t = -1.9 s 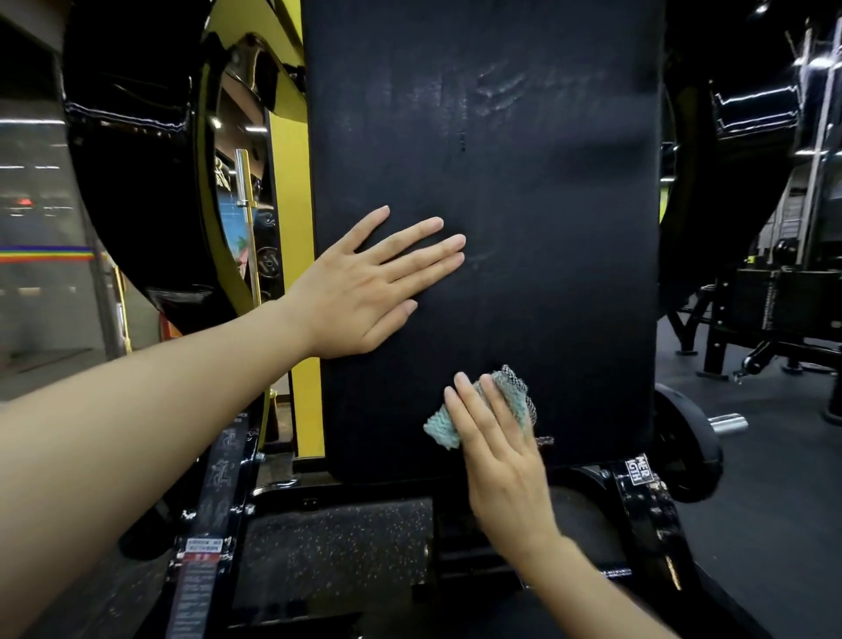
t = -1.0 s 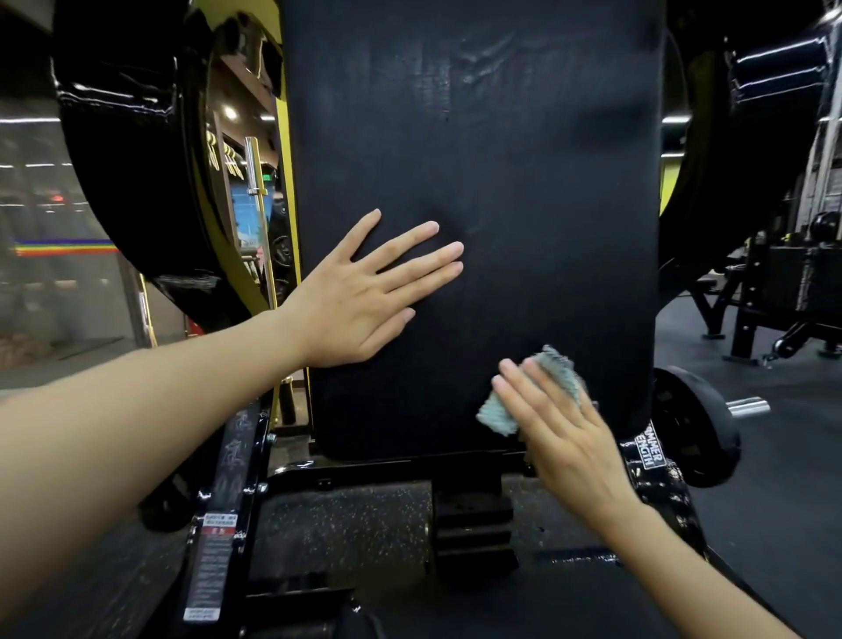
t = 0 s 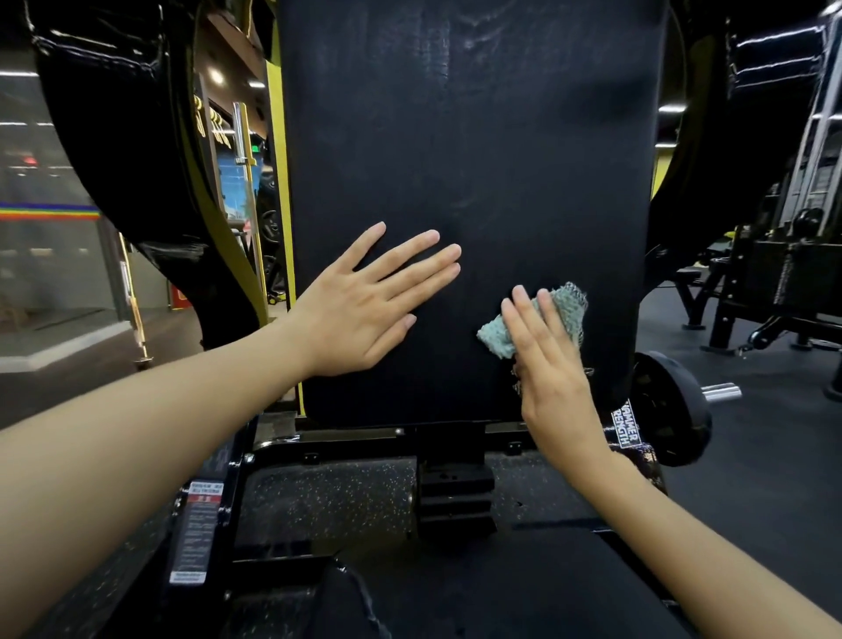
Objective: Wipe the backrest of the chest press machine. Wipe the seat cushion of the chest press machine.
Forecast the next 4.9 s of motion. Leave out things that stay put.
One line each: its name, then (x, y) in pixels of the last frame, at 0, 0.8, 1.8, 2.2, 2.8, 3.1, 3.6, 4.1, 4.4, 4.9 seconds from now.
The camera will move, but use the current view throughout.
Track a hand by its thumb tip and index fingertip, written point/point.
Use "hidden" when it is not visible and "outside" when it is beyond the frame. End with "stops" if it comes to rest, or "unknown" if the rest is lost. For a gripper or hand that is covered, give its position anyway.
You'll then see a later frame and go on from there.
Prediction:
small teal cleaning cloth: (537, 323) (490, 241) (397, 617) (386, 605) (398, 578) (378, 564) (435, 556) (369, 547) (429, 540) (378, 537)
left hand: (410, 308)/(448, 256) (470, 237)/(475, 219) (353, 560)/(373, 533) (358, 622)/(354, 523) (309, 624)/(308, 560) (309, 620)/(311, 566) (319, 617)/(328, 565) (321, 622)/(317, 567) (323, 618)/(323, 563) (326, 623)/(326, 561)
right hand: (530, 355)/(512, 300) (475, 277)/(468, 227) (426, 591)/(429, 569) (413, 576)/(414, 561) (330, 626)/(361, 566) (332, 603)/(332, 559) (393, 574)/(420, 527) (330, 570)/(339, 541) (414, 561)/(415, 530) (337, 564)/(348, 535)

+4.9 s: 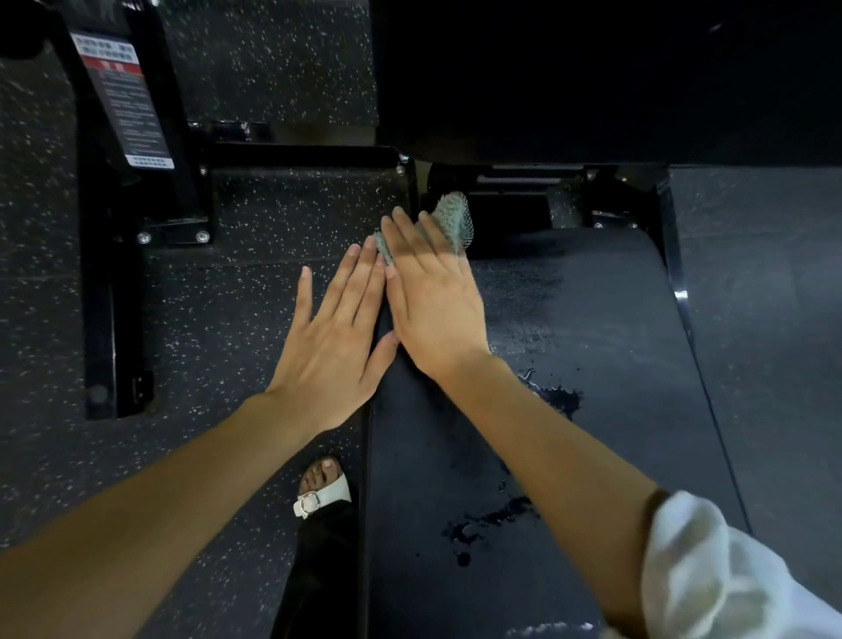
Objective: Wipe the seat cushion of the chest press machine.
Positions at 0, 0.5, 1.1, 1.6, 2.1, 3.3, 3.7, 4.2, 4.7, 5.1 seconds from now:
small teal cleaning cloth: (432, 232) (578, 244) (522, 253) (650, 252) (559, 244) (649, 271) (663, 335) (645, 267) (653, 349) (642, 287)
left hand: (393, 324)/(374, 255) (422, 318)/(421, 251) (432, 313)/(436, 249) (466, 309)/(466, 247) (482, 308)/(481, 245) (520, 309)/(517, 248) (553, 313)/(552, 254) stops
right hand: (389, 261)/(390, 217) (560, 268)/(558, 227) (515, 280)/(505, 236) (621, 263)/(626, 228) (553, 273)/(544, 231) (633, 300)/(628, 259) (643, 363)/(632, 316) (629, 288)/(627, 249) (633, 373)/(626, 327) (619, 307)/(623, 264)

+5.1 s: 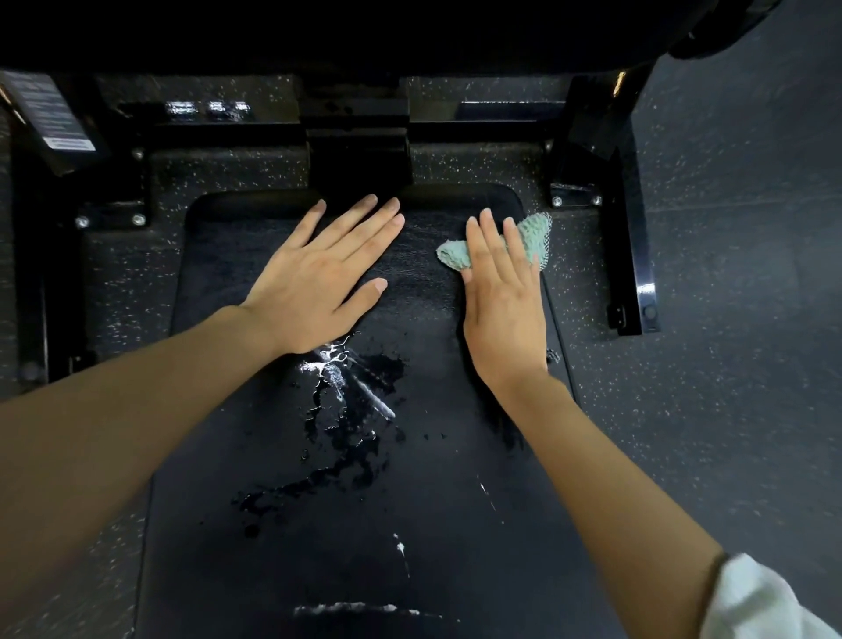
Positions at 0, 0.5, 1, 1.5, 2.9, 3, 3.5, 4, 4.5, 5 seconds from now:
small teal cleaning cloth: (497, 246) (525, 306) (347, 315) (469, 320) (228, 343) (234, 340) (350, 344) (265, 365) (418, 383) (292, 389)
left hand: (381, 276)/(392, 214) (339, 274)/(384, 237) (331, 273)/(383, 242) (314, 277)/(367, 246) (309, 271)/(365, 249) (309, 271)/(365, 249) (309, 271)/(364, 247) (308, 274)/(364, 247) (304, 305)/(358, 264) (306, 313)/(359, 272)
right hand: (472, 269)/(478, 222) (500, 321)/(516, 280) (309, 365)/(322, 294) (437, 338)/(463, 290) (169, 411)/(208, 311) (192, 409)/(213, 316) (302, 371)/(343, 309) (254, 419)/(248, 340) (376, 406)/(413, 351) (280, 441)/(283, 367)

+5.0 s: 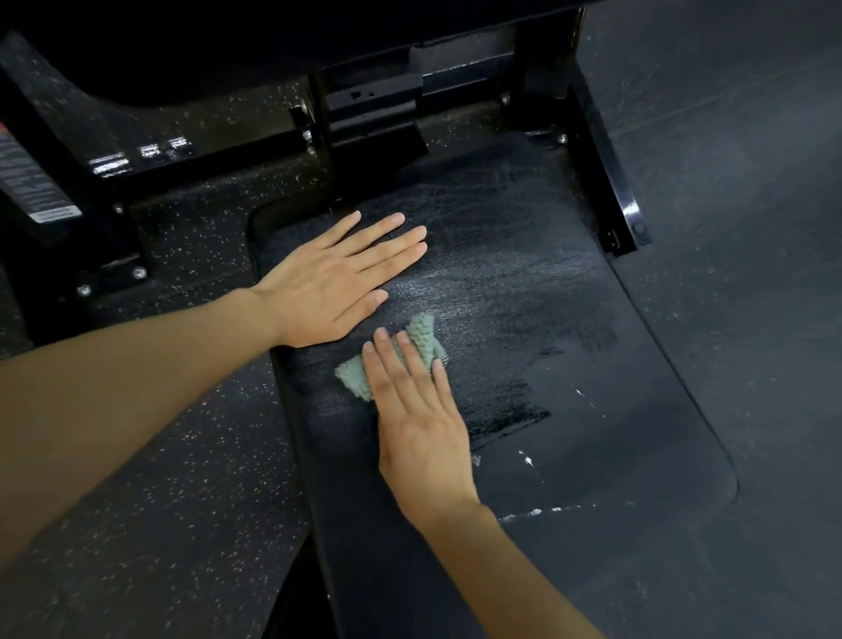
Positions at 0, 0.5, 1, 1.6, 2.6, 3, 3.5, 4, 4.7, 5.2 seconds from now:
small teal cleaning cloth: (392, 358) (552, 289) (453, 349) (614, 292) (611, 335) (593, 329) (579, 264) (619, 365) (596, 362) (440, 445)
left hand: (383, 288)/(417, 240) (409, 306)/(430, 250) (425, 311)/(439, 254) (473, 325)/(485, 266) (496, 332)/(507, 273) (505, 329)/(517, 273) (507, 327)/(516, 272) (508, 333)/(517, 276) (463, 384)/(492, 336) (433, 386)/(474, 345)
right hand: (397, 405)/(378, 342) (552, 330)/(538, 277) (454, 408)/(425, 343) (609, 330)/(597, 273) (602, 389)/(590, 325) (592, 377)/(574, 317) (582, 305)/(567, 249) (617, 409)/(599, 351) (566, 388)/(577, 338) (414, 508)/(410, 434)

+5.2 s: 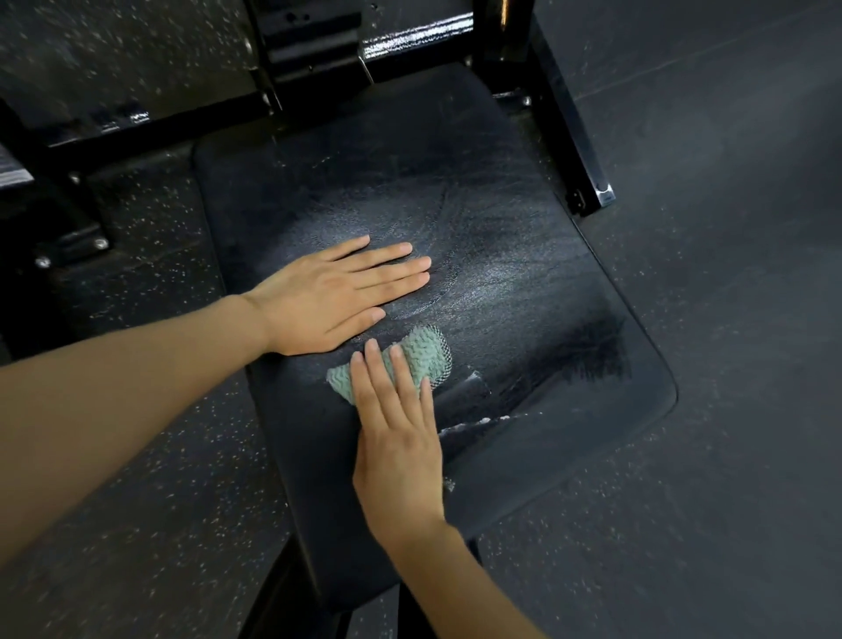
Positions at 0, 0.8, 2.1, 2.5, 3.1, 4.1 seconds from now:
small teal cleaning cloth: (393, 366) (439, 362) (305, 396) (441, 345) (332, 398) (396, 432)
left hand: (382, 306)/(422, 268) (377, 306)/(419, 269) (376, 305)/(419, 271) (375, 305)/(415, 270) (377, 310)/(415, 271) (411, 342)/(444, 294)
right hand: (371, 428)/(361, 354) (407, 407)/(421, 341) (289, 475)/(280, 383) (422, 388)/(433, 323) (329, 462)/(315, 379) (400, 492)/(377, 418)

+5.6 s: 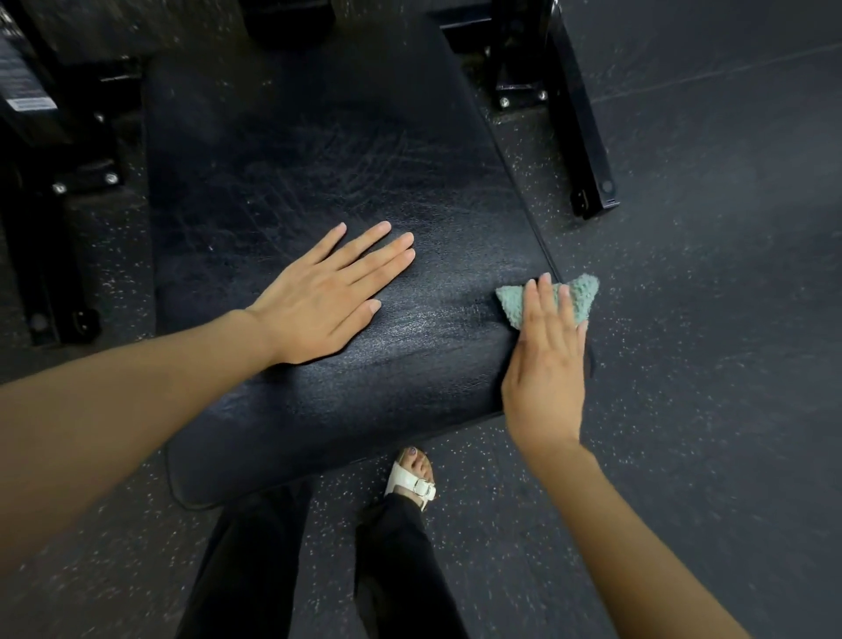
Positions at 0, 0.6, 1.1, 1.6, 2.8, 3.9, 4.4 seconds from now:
small teal cleaning cloth: (547, 302) (458, 330) (551, 292) (528, 277) (521, 267) (324, 376) (237, 405)
left hand: (375, 298)/(404, 247) (389, 302)/(413, 251) (410, 300)/(432, 249) (413, 289)/(438, 239) (409, 268)/(436, 217) (303, 323)/(354, 289) (305, 321)/(354, 288)
right hand: (536, 338)/(537, 283) (463, 391)/(441, 317) (543, 336)/(539, 276) (519, 319)/(509, 261) (516, 306)/(501, 250) (286, 436)/(304, 352) (215, 468)/(218, 382)

